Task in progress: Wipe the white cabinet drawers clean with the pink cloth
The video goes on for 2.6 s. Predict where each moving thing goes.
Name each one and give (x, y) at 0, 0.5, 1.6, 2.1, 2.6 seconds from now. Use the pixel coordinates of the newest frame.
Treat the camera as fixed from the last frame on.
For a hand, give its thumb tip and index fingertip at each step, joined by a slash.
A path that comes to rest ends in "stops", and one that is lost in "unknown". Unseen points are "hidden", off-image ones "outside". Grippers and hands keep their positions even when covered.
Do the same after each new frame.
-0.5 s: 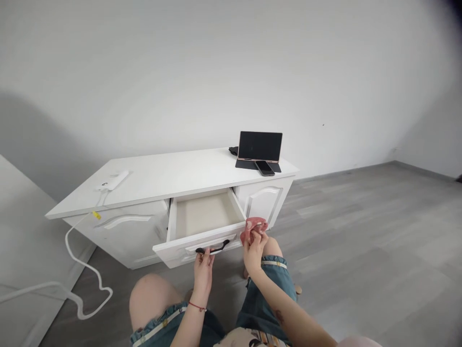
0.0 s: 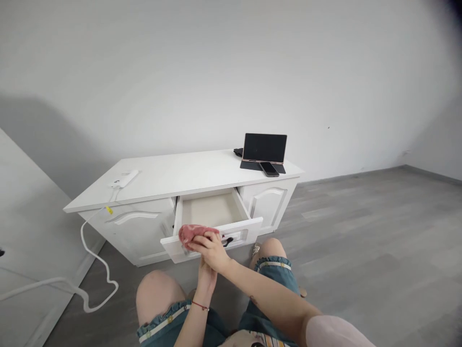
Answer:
pink cloth: (224, 238) (187, 249) (239, 241) (222, 242) (200, 244)

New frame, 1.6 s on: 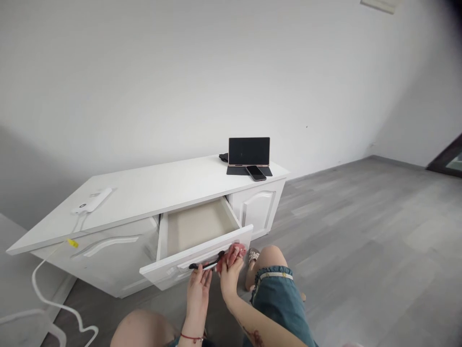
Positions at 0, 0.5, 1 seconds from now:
pink cloth: (232, 255) (213, 262) (188, 270)
left hand: (202, 267)/(201, 267) (173, 295)/(167, 296) (168, 301)/(165, 304)

